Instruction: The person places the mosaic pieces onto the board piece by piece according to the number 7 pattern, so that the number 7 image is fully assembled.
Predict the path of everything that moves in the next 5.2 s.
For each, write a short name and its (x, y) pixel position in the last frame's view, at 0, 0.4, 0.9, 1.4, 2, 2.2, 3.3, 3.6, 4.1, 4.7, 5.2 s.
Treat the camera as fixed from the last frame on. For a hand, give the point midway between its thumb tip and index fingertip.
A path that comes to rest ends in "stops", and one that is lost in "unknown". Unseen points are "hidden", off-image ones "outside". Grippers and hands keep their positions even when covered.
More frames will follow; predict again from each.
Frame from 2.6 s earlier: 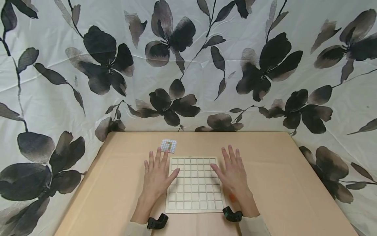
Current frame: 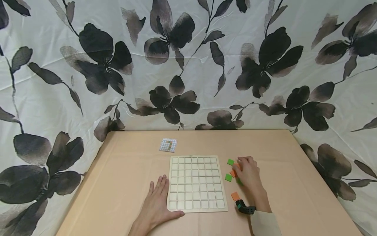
cream grid mosaic board: (196, 183) (198, 179) (198, 176) (199, 172) stops
orange square tile: hidden (236, 164) (236, 164) (236, 163) (235, 163) (234, 162) (216, 154) (211, 154) (202, 155) (196, 154) (192, 156)
right hand: (236, 163) (237, 164) (237, 164) (237, 163) (236, 164) (235, 162) (216, 155) (211, 155) (202, 155) (196, 155) (191, 156)

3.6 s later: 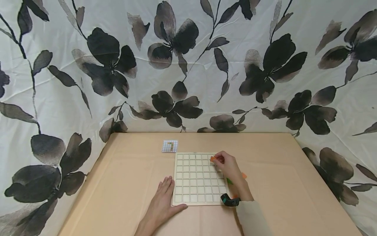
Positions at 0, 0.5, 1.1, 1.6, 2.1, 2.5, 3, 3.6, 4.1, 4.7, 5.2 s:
orange square tile: (213, 159) (204, 160) (198, 159) (194, 161) stops
right hand: (213, 160) (204, 161) (198, 160) (193, 161) (192, 162) (192, 162) (192, 162) (192, 161) (192, 163) (194, 163) (199, 162)

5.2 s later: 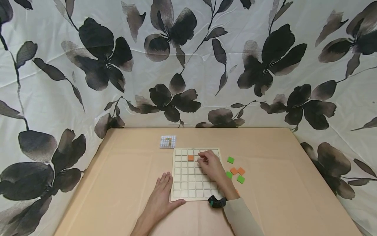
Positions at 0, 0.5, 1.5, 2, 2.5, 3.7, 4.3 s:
right hand: (197, 158) (206, 154) (220, 147) (225, 147) (228, 147) (231, 153) (231, 155)

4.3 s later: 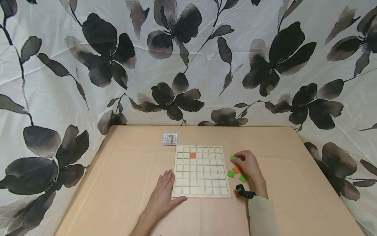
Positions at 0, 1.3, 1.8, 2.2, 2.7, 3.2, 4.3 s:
green square tile: (233, 157) (233, 154) (233, 152) (231, 151) (229, 150) (226, 151) (217, 149)
right hand: (233, 159) (234, 155) (234, 153) (232, 152) (230, 151) (228, 151) (217, 150)

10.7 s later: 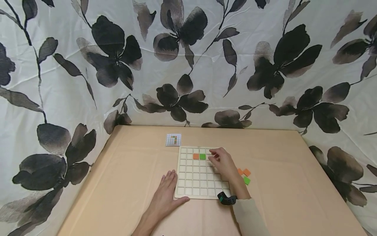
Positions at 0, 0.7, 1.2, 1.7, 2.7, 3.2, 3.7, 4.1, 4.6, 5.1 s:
right hand: (208, 155) (217, 155) (222, 154) (230, 152) (238, 154) (238, 159) (238, 165) (238, 169) stops

